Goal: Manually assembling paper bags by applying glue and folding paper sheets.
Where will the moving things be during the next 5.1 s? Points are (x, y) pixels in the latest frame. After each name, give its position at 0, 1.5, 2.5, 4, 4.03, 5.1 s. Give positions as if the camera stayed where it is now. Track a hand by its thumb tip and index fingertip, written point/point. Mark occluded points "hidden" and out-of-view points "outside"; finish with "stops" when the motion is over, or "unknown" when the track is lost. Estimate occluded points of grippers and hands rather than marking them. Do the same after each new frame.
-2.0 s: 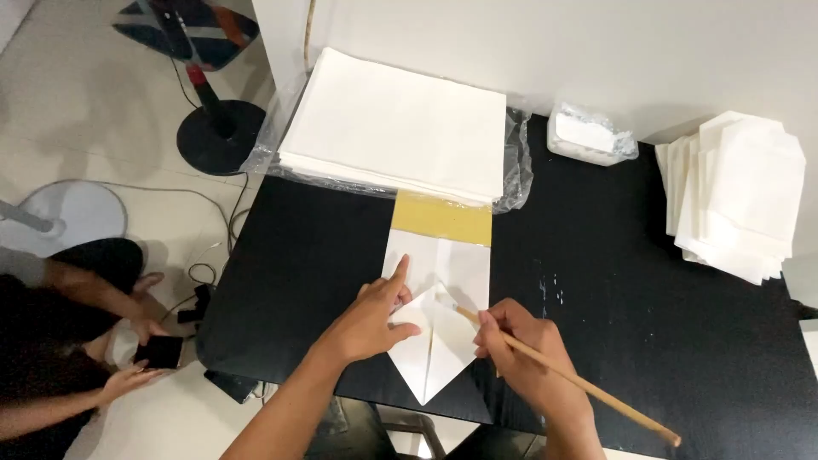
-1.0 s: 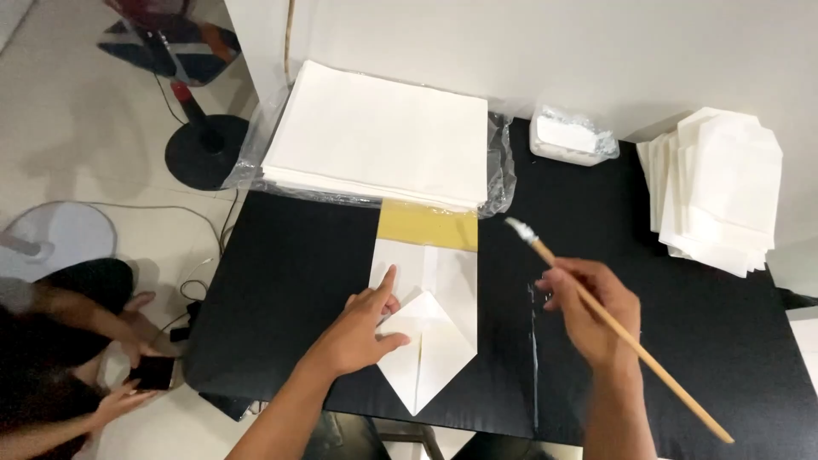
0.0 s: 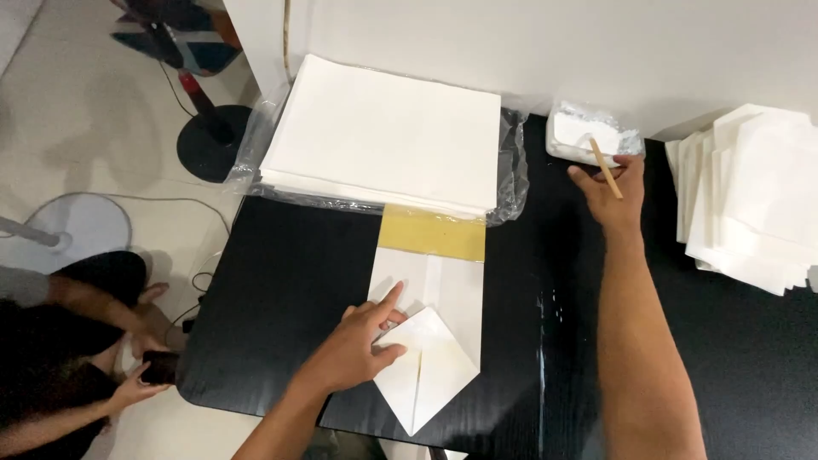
wooden glue brush: (605, 167) (588, 304) stops
left hand: (403, 349)/(402, 283) (389, 354)/(398, 286) (391, 356)/(405, 338) (401, 384)/(409, 357) (401, 386)/(410, 359) (398, 456)/(403, 397)
right hand: (572, 170)/(614, 161) (443, 357)/(442, 329) (441, 359)/(432, 342) (434, 387)/(419, 361) (434, 389)/(419, 364) (405, 453)/(416, 395)

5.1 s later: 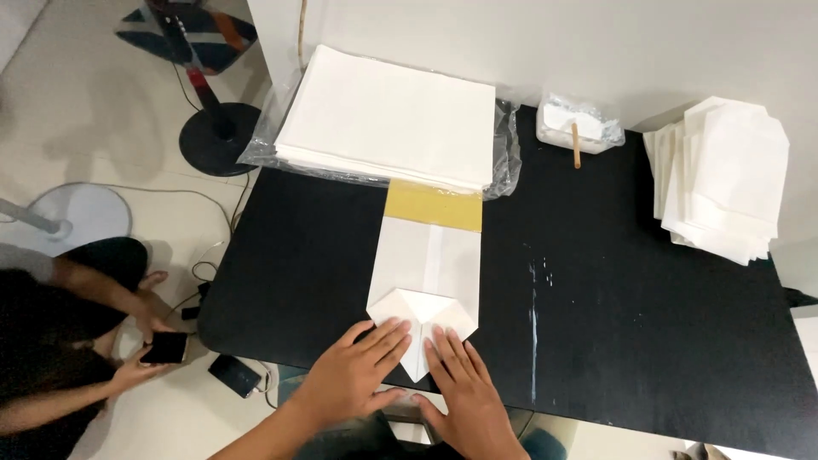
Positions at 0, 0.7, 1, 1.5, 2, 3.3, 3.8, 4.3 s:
partly folded white paper bag: (424, 293) (423, 312) stops
left hand: (407, 392)/(412, 340) (388, 392)/(407, 379) (399, 379)/(417, 352) (405, 364)/(410, 332) (416, 356)/(417, 317) (419, 345)/(404, 318) (383, 378)/(410, 312) (413, 379)/(412, 348)
right hand: (412, 396)/(422, 343) (428, 398)/(421, 381) (432, 387)/(424, 373) (428, 378)/(426, 363) (420, 358)/(424, 344) (432, 377)/(434, 357) (414, 376)/(433, 351) (514, 173)/(547, 146)

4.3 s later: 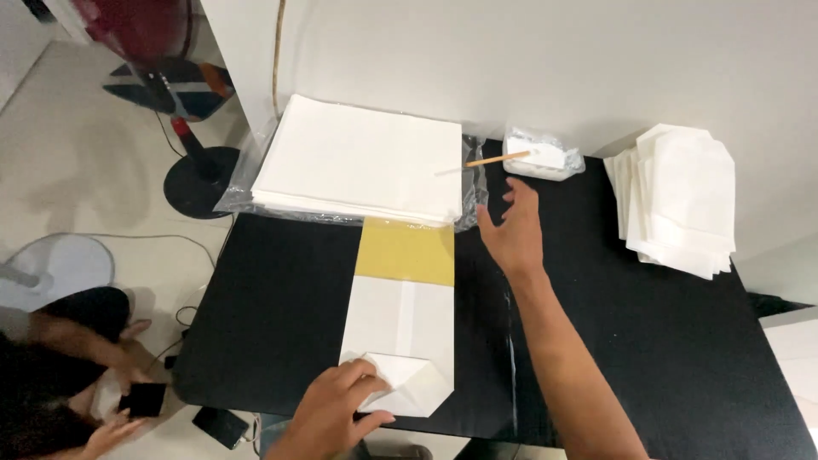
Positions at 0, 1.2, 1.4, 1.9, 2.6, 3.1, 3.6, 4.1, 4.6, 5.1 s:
wooden glue brush: (489, 161) (601, 140) (598, 134) (625, 155) (503, 387) (482, 437) (443, 390) (431, 343) (425, 348) (426, 365)
left hand: (393, 418)/(391, 384) (389, 413)/(390, 399) (390, 413)/(383, 406) (384, 419)/(386, 418) (381, 436)/(369, 406) (376, 433)/(363, 418) (383, 432)/(371, 356) (391, 433)/(378, 355) (390, 431)/(378, 356) (396, 426)/(378, 360)
right hand: (480, 207)/(509, 180) (621, 151)/(608, 152) (617, 152)/(605, 150) (653, 175)/(635, 173) (588, 331)/(571, 338) (560, 367)/(541, 368) (497, 376)/(501, 375) (482, 360)/(489, 355) (473, 361)/(479, 359) (474, 367)/(484, 363)

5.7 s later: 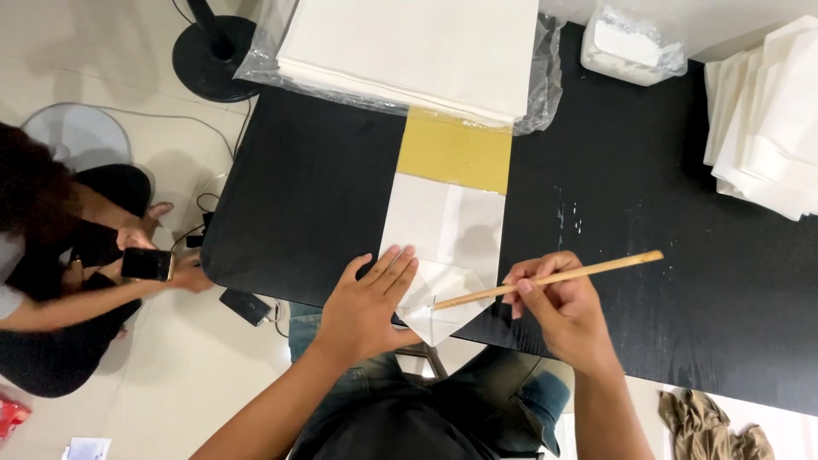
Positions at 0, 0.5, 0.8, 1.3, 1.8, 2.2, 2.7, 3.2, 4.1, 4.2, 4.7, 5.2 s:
wooden glue brush: (537, 282) (546, 283) (537, 279) (562, 271) (566, 280) (558, 280) (579, 281) (582, 285) (538, 295) (540, 296) (583, 296) (563, 300)
right hand: (524, 282)/(536, 277) (533, 282)/(545, 276) (524, 278)/(535, 274) (550, 267)/(562, 263) (554, 277)/(565, 274) (544, 277)/(557, 273) (564, 277)/(577, 274) (566, 281)/(580, 280) (539, 283)/(530, 292) (539, 285)/(534, 294) (578, 283)/(572, 294) (554, 290)/(553, 301)

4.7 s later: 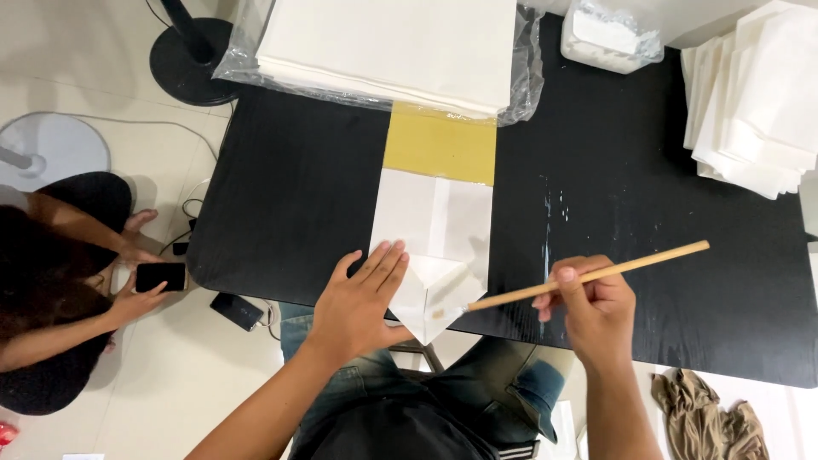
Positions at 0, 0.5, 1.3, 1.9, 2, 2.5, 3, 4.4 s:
wooden glue brush: (573, 280) (553, 285) (568, 294) (567, 302) (574, 300) (568, 307) (570, 314) (518, 386)
right hand: (566, 268)/(562, 279) (544, 276)/(543, 287) (554, 286)/(553, 295) (549, 295)/(549, 304) (558, 293)/(555, 301) (558, 297)/(553, 306) (563, 306)/(556, 312) (531, 385)/(514, 381)

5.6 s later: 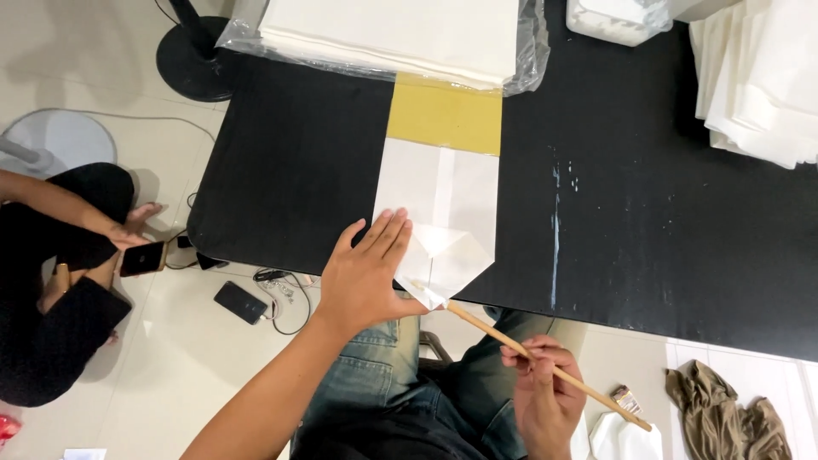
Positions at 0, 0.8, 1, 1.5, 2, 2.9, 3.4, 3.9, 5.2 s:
wooden glue brush: (534, 359) (556, 357) (584, 334) (588, 308) (593, 299) (599, 307) (577, 288) (573, 275) (556, 262)
right hand: (544, 361)/(529, 352) (547, 361)/(540, 347) (576, 329)/(585, 318) (578, 307)/(599, 301) (577, 302)/(582, 305) (583, 310)/(606, 305) (558, 291)/(585, 288) (554, 280)/(581, 272) (506, 269)/(502, 246)

